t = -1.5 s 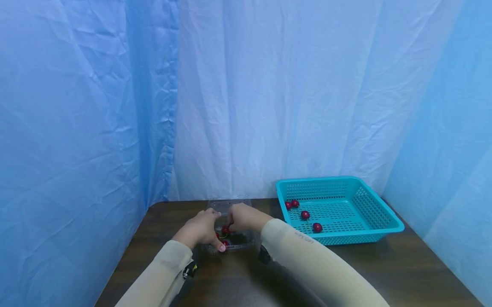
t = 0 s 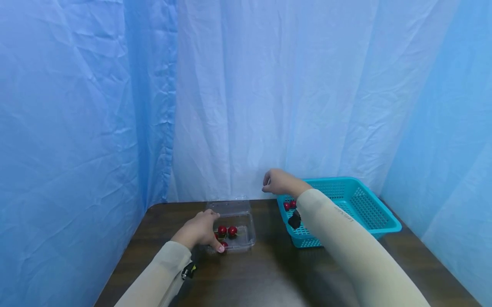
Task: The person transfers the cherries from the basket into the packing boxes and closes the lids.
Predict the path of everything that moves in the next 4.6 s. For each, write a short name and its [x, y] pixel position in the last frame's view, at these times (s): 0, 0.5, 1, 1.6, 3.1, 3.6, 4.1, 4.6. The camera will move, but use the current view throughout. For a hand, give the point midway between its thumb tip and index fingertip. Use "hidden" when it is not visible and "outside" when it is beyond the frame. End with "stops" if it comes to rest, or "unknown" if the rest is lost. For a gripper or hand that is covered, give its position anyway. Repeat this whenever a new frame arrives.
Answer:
red cherry: hidden [303, 215] [303, 215] [303, 215] [304, 213] [300, 201] hidden hidden
right hand: [261, 189] [282, 189] [292, 198] [294, 209] [296, 213] [291, 201] [275, 192] [251, 205]

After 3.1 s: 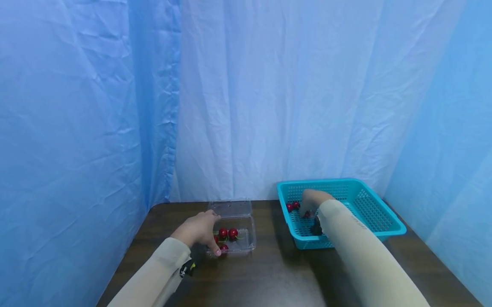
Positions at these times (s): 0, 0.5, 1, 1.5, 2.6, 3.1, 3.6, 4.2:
red cherry: [307, 214] [302, 203] hidden hidden hidden hidden [232, 244] [232, 244]
right hand: [299, 214] [294, 202] [278, 193] [253, 205] [231, 242] [230, 244] [229, 235] [249, 202]

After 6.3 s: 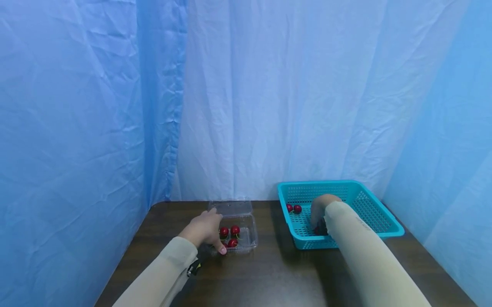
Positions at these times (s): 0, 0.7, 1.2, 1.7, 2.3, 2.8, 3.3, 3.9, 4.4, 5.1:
red cherry: hidden hidden [311, 218] [302, 204] hidden hidden [247, 214] [237, 228] [232, 228] [232, 228]
right hand: [310, 223] [312, 225] [302, 216] [293, 203] [270, 198] [252, 208] [242, 220] [238, 230] [236, 233] [248, 207]

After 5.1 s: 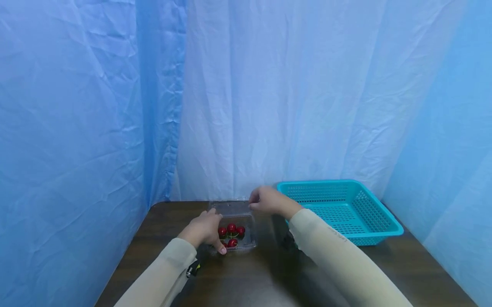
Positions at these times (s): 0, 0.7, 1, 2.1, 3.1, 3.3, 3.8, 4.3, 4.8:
red cherry: [297, 208] [297, 208] [297, 208] [297, 208] [299, 211] [299, 211] [286, 207] [274, 202] [260, 196]
right hand: [247, 207] [290, 191] [296, 196] [291, 208] [292, 211] [292, 210] [292, 203] [287, 192] [256, 199]

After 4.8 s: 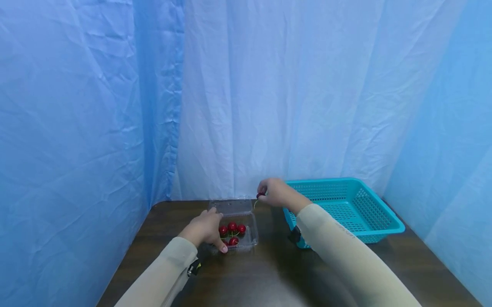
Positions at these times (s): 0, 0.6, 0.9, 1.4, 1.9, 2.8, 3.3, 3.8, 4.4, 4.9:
red cherry: [261, 195] [233, 223] [230, 228] [225, 234] stops
right hand: [256, 198] [230, 226] [228, 233] [227, 235] [242, 208] [291, 196] [286, 201] [283, 205] [284, 211] [285, 206]

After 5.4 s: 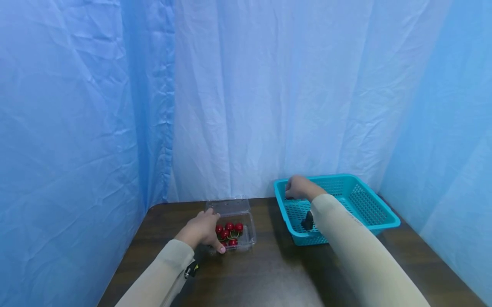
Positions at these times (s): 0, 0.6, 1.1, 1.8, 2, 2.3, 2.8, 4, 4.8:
red cherry: hidden [264, 190] [239, 216] [237, 227] [236, 230] [235, 235] stops
left hand: [221, 231] [221, 230] [221, 231] [221, 231] [221, 231] [220, 230] [212, 214] [203, 211] [201, 202]
right hand: [288, 193] [260, 194] [234, 221] [228, 235] [227, 227] [234, 209] [245, 205] [245, 210] [246, 210]

